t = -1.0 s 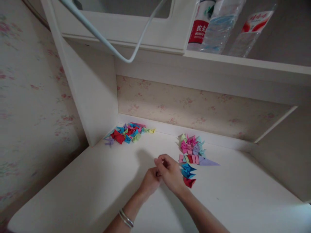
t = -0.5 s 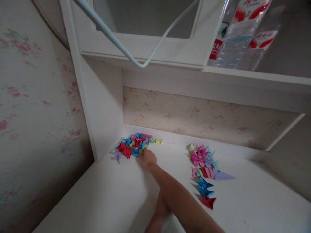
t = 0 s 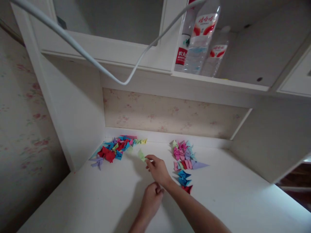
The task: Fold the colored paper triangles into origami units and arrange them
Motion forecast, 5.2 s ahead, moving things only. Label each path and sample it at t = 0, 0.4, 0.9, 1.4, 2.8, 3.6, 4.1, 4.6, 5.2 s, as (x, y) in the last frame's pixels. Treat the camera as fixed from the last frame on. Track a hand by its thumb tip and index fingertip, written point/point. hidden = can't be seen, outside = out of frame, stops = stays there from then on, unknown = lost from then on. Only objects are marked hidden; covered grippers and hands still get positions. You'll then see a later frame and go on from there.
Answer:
light green origami boat: (141, 155) (198, 172) (199, 175) (198, 178) (196, 176) (196, 176) (196, 176) (194, 175) (193, 175)
right hand: (148, 159)/(146, 157) (204, 174)/(201, 173) (207, 176)/(201, 175) (205, 177)/(199, 174) (208, 172)/(204, 172) (210, 172)/(207, 173) (205, 174)/(202, 170) (199, 177)/(196, 170) (213, 171)/(209, 171)

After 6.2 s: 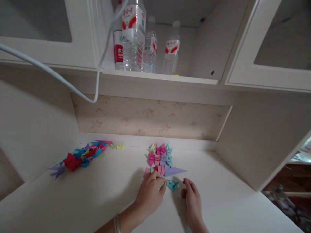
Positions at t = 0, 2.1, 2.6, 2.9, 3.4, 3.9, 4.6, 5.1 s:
blue origami boat: (85, 162) (88, 163) (87, 162) (89, 155) (136, 175) (165, 185) (160, 194) (160, 194)
right hand: (186, 180)/(183, 181) (78, 171)/(86, 163) (82, 167)/(85, 166) (85, 162)/(86, 157) (133, 184)/(135, 181) (169, 194)/(168, 191) (167, 197)/(162, 195) (174, 197)/(171, 195)

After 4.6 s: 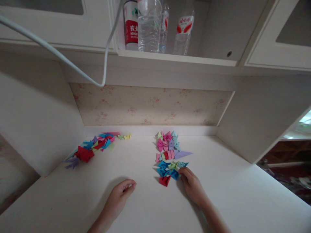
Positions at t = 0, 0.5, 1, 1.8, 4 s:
blue origami boat: (106, 144) (106, 144) (106, 144) (115, 145) (189, 173)
left hand: (135, 185)/(137, 186) (134, 184)/(136, 185) (107, 149)/(107, 146) (113, 148)/(114, 147) (185, 172)/(182, 174)
right hand: (183, 175)/(177, 174) (189, 174)/(184, 173) (192, 169)/(191, 171) (192, 168)/(190, 170) (201, 171)/(200, 170)

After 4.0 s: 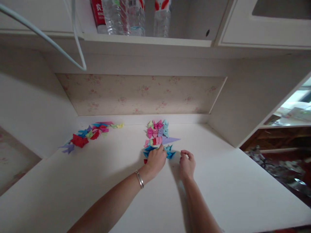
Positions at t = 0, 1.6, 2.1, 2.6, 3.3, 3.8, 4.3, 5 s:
magenta origami boat: (104, 129) (104, 129) (104, 129) (106, 137) (113, 156) (116, 160) stops
left hand: (166, 154)/(165, 156) (119, 162)/(112, 170) (118, 162)/(116, 170) (118, 162)/(118, 169) (106, 157)/(110, 161) (110, 159)/(114, 160) (113, 162)/(116, 163) (112, 161)/(115, 163)
right hand: (181, 153)/(181, 152) (132, 139)/(133, 139) (103, 131)/(106, 130) unknown

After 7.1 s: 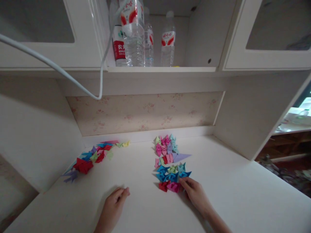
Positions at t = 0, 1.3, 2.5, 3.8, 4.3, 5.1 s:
yellow origami boat: (125, 144) (126, 144) (139, 181) (143, 185) stops
left hand: (129, 188)/(130, 197) (127, 147)/(125, 144) (134, 184)/(128, 183) (138, 188)/(140, 188) (137, 186)/(139, 189) (136, 187)/(136, 185)
right hand: (180, 179)/(179, 186) (177, 183)/(184, 196) (154, 186)/(153, 179) (150, 184)/(148, 186) stops

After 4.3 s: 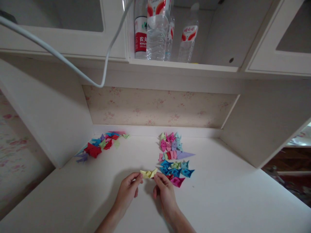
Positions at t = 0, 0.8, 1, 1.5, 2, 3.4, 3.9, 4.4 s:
yellow origami boat: (149, 173) (149, 175) (150, 175) (150, 175) (151, 174) (196, 183) stops
left hand: (143, 174)/(144, 178) (142, 175)/(142, 174) (142, 174)/(141, 174) (143, 175)/(142, 174) (143, 175)/(143, 175) (186, 178)/(189, 181) unknown

